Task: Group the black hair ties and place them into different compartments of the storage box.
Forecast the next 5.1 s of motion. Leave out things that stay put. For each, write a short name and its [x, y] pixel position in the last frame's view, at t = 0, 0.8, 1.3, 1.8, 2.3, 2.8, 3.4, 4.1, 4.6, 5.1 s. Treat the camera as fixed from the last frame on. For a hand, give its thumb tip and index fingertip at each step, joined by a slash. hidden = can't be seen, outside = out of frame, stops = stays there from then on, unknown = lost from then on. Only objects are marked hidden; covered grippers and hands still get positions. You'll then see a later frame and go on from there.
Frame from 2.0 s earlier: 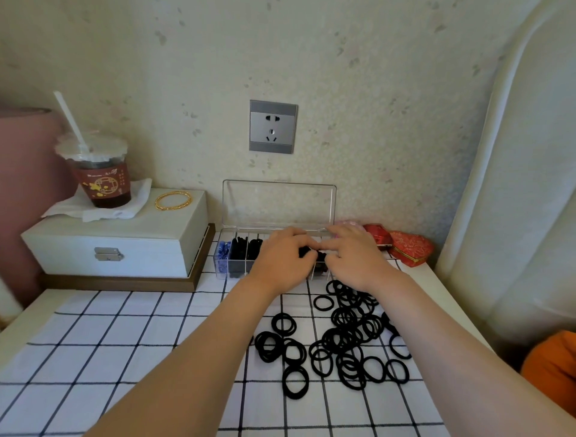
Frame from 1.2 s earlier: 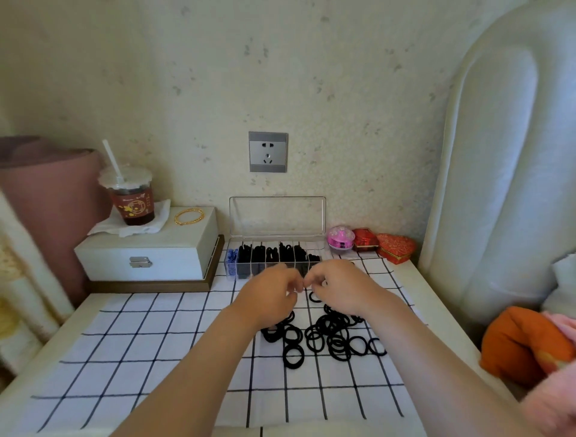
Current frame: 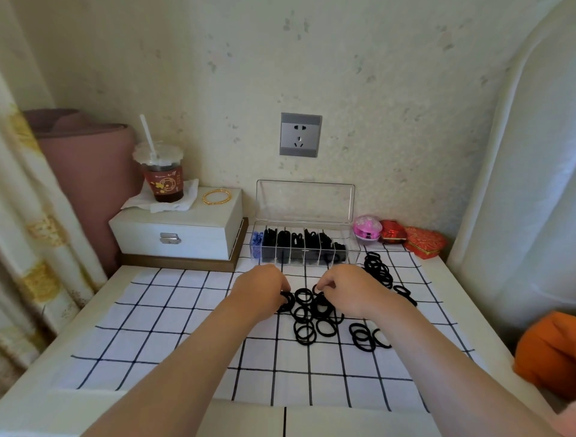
bunch of black hair ties: [321, 302] [320, 287] [305, 291] [312, 290] [343, 306] [331, 315] [310, 281] [314, 285] [315, 289] [310, 285]
left hand: [286, 291]/[292, 285] [272, 275]/[280, 268] [260, 301]/[266, 295] [289, 297]/[302, 290] [295, 296]/[311, 292] [289, 299]/[304, 299] [303, 287]/[306, 294] [319, 274]/[327, 276] [316, 286]/[327, 281] [313, 277]/[310, 271]
right hand: [327, 287]/[316, 292] [319, 284]/[316, 287] [306, 284]/[300, 289] [318, 286]/[313, 293] [351, 300]/[321, 295] [332, 313]/[324, 314] [311, 282]/[299, 280] [318, 278]/[308, 273] [317, 288]/[313, 277] [305, 273]/[305, 280]

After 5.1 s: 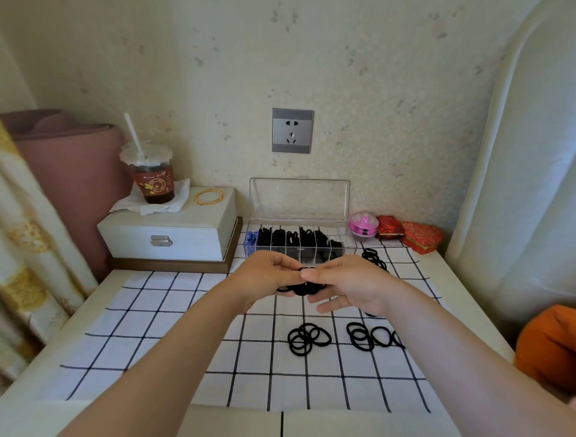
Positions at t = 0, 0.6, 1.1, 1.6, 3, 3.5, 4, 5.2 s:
bunch of black hair ties: [305, 285] [311, 271] [306, 268] [314, 270] [350, 222] [332, 233] [333, 235] [326, 244]
left hand: [308, 276]/[305, 271] [291, 273]/[297, 269] [305, 268]/[310, 270] [280, 287]/[297, 271] [311, 221]/[315, 215] [316, 224]/[323, 213] [329, 232]/[330, 218] [320, 236]/[327, 230]
right hand: [300, 273]/[300, 280] [312, 265]/[311, 265] [310, 261]/[304, 261] [320, 260]/[315, 261] [352, 216]/[356, 215] [332, 226]/[332, 234] [335, 230]/[332, 233] [335, 248]/[331, 246]

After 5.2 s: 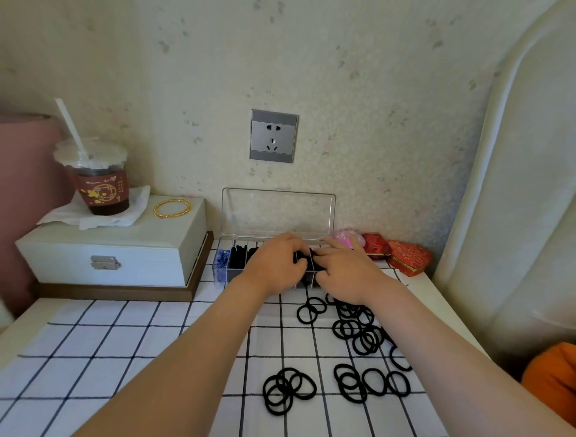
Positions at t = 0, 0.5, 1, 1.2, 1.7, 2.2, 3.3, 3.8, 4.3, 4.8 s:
bunch of black hair ties: hidden hidden hidden hidden hidden hidden [345, 351] [343, 349] [328, 313] [311, 340]
left hand: [303, 257]/[311, 251] [343, 346]/[340, 296] [337, 374]/[318, 301] [313, 347]/[311, 290] [352, 358]/[337, 299] [288, 344]/[289, 312] [318, 323]/[327, 316] [307, 315]/[307, 315] [285, 301]/[298, 297] [280, 338]/[288, 336]
right hand: [319, 271]/[315, 268] [354, 325]/[355, 292] [327, 345]/[325, 308] [336, 310]/[324, 311] [337, 305]/[341, 282] [317, 325]/[300, 318] [342, 325]/[359, 339] [339, 346]/[345, 344] [331, 309]/[312, 302] [314, 336]/[298, 333]

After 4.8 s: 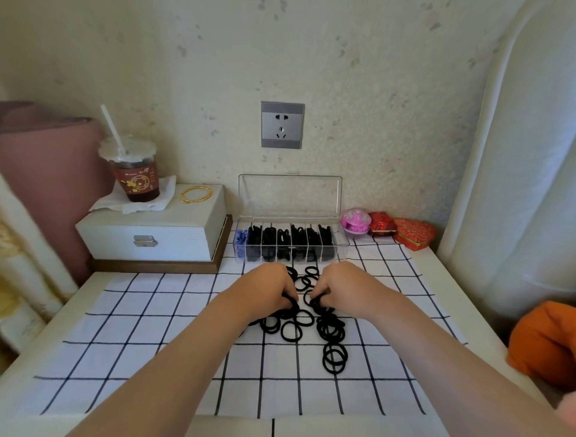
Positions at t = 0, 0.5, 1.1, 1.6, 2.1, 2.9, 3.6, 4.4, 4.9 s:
bunch of black hair ties: [320, 303] [323, 302] [309, 274] [308, 280] [314, 274] [342, 231] [333, 240] [332, 244] [330, 249]
left hand: [292, 301]/[300, 300] [293, 276]/[301, 275] [311, 274]/[314, 270] [307, 276]/[318, 269] [309, 267]/[308, 254] [316, 231]/[322, 218] [332, 243]/[332, 223] [335, 248]/[337, 227] [330, 253]/[333, 241]
right hand: [322, 299]/[308, 297] [323, 296]/[313, 296] [310, 273]/[304, 274] [312, 277]/[310, 271] [309, 266]/[303, 271] [338, 226]/[338, 232] [340, 235]/[342, 244] [342, 246]/[339, 251] [345, 245]/[330, 246]

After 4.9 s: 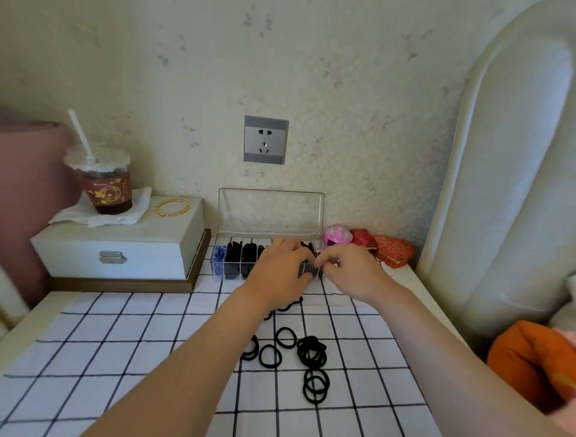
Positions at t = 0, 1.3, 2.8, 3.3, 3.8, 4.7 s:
bunch of black hair ties: [311, 352] [297, 329] [264, 290] [213, 305] [199, 318] [253, 294]
left hand: [312, 272]/[315, 259] [289, 335]/[291, 337] [260, 285]/[271, 272] [213, 301]/[225, 295] [203, 314]/[209, 299] [254, 288]/[257, 284]
right hand: [327, 264]/[312, 264] [304, 322]/[309, 323] [300, 304]/[286, 299] [268, 304]/[262, 303] [238, 327]/[246, 333] [255, 283]/[249, 285]

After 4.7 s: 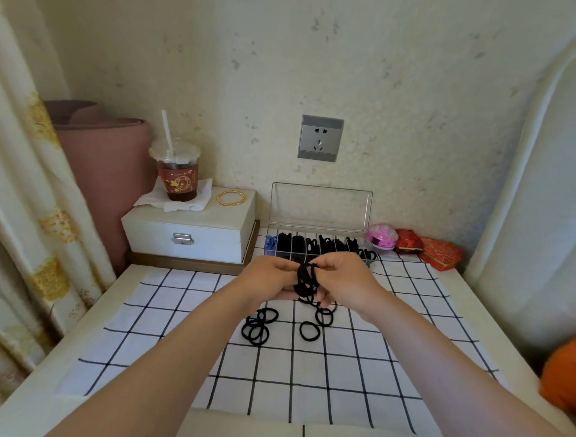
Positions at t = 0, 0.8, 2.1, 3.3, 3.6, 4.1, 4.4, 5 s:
bunch of black hair ties: [306, 281] [312, 278] [313, 275] [319, 230] [305, 237] [306, 246] [312, 246] [311, 250]
left hand: [309, 276]/[310, 272] [311, 275]/[317, 266] [316, 274]/[310, 265] [291, 238]/[293, 222] [298, 244]/[295, 224] [300, 245]/[305, 227] [301, 245]/[306, 228] [298, 261]/[304, 237]
right hand: [309, 271]/[303, 273] [316, 273]/[314, 273] [314, 273]/[325, 262] [315, 225]/[320, 226] [305, 228]/[311, 236] [316, 238]/[320, 243] [318, 236]/[308, 236] [320, 254]/[304, 245]

